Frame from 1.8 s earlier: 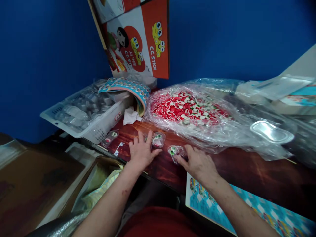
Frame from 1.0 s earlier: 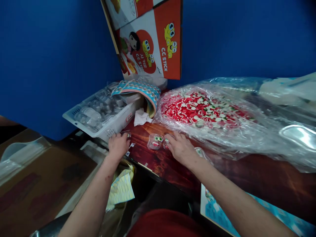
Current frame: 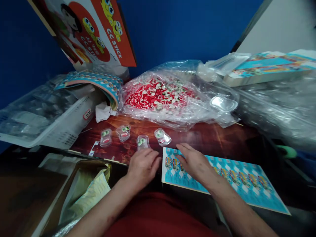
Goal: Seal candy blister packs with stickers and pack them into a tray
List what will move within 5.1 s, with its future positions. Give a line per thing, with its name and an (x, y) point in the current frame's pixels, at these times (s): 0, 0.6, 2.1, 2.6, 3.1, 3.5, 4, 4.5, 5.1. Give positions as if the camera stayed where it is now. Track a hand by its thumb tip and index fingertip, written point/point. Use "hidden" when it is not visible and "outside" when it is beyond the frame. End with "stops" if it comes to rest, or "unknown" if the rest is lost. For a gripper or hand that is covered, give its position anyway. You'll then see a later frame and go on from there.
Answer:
blue patterned sticker sheet: (220, 176) (225, 182) (214, 174) stops
blue bow-shaped sticker: (168, 165) (169, 173) (208, 190) (160, 152) (142, 171) (142, 144) (144, 142) (142, 144) (141, 145)
left hand: (156, 159)/(157, 157) (165, 159)/(167, 161) (160, 162)/(159, 154) (146, 152)/(150, 158) (141, 183)/(139, 161) (137, 143)/(136, 148) (140, 140)/(136, 144) (137, 142)/(133, 147) (137, 145)/(132, 148)
right hand: (179, 155)/(175, 148) (172, 159)/(166, 156) (227, 175)/(225, 174) (172, 154)/(176, 156) (158, 170)/(160, 175) (152, 143)/(154, 146) (153, 141)/(153, 143) (151, 142)/(151, 143) (150, 143)/(149, 144)

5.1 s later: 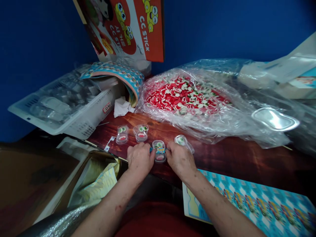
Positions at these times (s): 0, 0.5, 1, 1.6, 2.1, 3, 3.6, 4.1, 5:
clear candy blister pack: (159, 151) (158, 150) (157, 151) (162, 159) (168, 161) (169, 155) (190, 157) (189, 169) outside
blue bow-shaped sticker: (159, 151) (158, 151) (156, 151) (164, 161) (170, 163) (167, 158) (188, 159) (186, 171) outside
left hand: (155, 149)/(149, 151) (158, 158)/(160, 158) (157, 161)/(160, 156) (168, 157)/(164, 157) (178, 160)/(172, 155) (174, 156)/(167, 152) (175, 152)/(168, 141) (193, 174)/(190, 178) (229, 203)/(217, 186)
right hand: (170, 149)/(168, 150) (169, 149)/(168, 150) (157, 146)/(156, 143) (166, 156)/(164, 139) (180, 166)/(172, 142) (175, 158)/(169, 158) (198, 155)/(188, 160) (193, 168)/(186, 177) outside

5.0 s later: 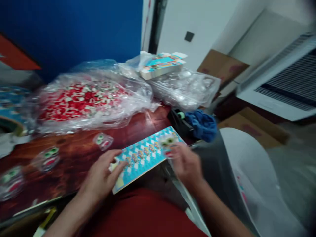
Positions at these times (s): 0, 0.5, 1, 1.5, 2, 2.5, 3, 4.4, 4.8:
blue bow-shaped sticker: (121, 168) (121, 168) (121, 168) (116, 169) (121, 146) (102, 139) (103, 140) (103, 143) (97, 147)
left hand: (121, 164)/(121, 157) (120, 162)/(113, 155) (111, 160)/(113, 157) (107, 158)/(107, 154) (94, 159)/(100, 158) (98, 144)/(99, 150) (99, 143)/(99, 149) (103, 149)/(108, 149) (103, 155)/(107, 147)
right hand: (178, 153)/(172, 152) (239, 161)/(235, 169) unknown

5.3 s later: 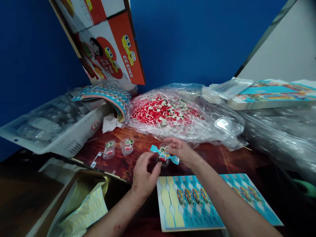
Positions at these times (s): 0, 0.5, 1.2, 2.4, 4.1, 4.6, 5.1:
clear candy blister pack: (163, 155) (159, 164) (156, 159) (157, 165) hidden hidden hidden
clear candy blister pack: (127, 146) (127, 146) (127, 146) (127, 146) (127, 146) (127, 146) (136, 150)
blue patterned sticker sheet: (216, 200) (216, 200) (216, 200) (216, 200) (210, 191) (211, 189) (207, 184)
blue bow-shaped sticker: (164, 155) (158, 164) (153, 160) (156, 167) hidden hidden hidden
blue bow-shaped sticker: (181, 197) (181, 197) hidden hidden (177, 190) (175, 188) (167, 184)
left hand: (161, 160)/(158, 152) (164, 165)/(162, 162) (161, 159)/(161, 160) (164, 164)/(159, 160) (169, 173)/(172, 163) (165, 170)/(167, 160) (145, 155)/(142, 140)
right hand: (163, 147)/(161, 140) (163, 164)/(160, 147) (161, 160)/(154, 161) (165, 162)/(163, 173) (177, 174)/(172, 170) (177, 179)/(170, 172) unknown

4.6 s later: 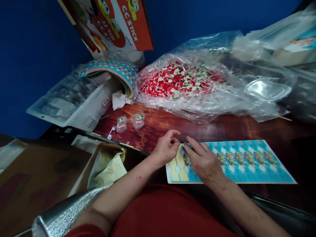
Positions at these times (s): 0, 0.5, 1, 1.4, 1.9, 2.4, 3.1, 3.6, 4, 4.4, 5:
clear candy blister pack: (138, 121) (146, 126) (156, 131) stops
blue patterned sticker sheet: (228, 161) (222, 156) stops
blue bow-shaped sticker: (187, 159) (179, 155) (169, 151) (160, 147) (148, 153) (148, 145) (149, 136) (156, 130) stops
left hand: (177, 143)/(179, 134) (156, 130)/(152, 115) (159, 141)/(155, 122) (148, 149)/(151, 144) (141, 161)/(139, 145) (146, 150)/(143, 151) (142, 143)/(148, 140) (148, 129)/(152, 128) (156, 133)/(154, 128) (158, 137)/(161, 133) (162, 147)/(166, 138)

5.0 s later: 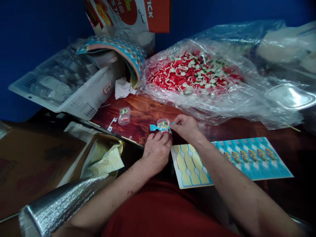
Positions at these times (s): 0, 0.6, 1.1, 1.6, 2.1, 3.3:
clear candy blister pack: (163, 127) (161, 127) (170, 126) (185, 143) (184, 141) (192, 134)
blue bow-shaped sticker: (164, 128) (160, 128) (170, 126) (184, 142) (182, 141) (187, 135)
left hand: (168, 145)/(173, 137) (167, 146)/(171, 137) (165, 132)/(161, 129) (190, 145)/(184, 141) (192, 141)/(180, 136) (181, 129)/(174, 123)
right hand: (170, 125)/(174, 127) (164, 122)/(164, 118) (173, 125)/(176, 112) (188, 141)/(189, 134) (189, 146)/(185, 124) (196, 136)/(188, 141)

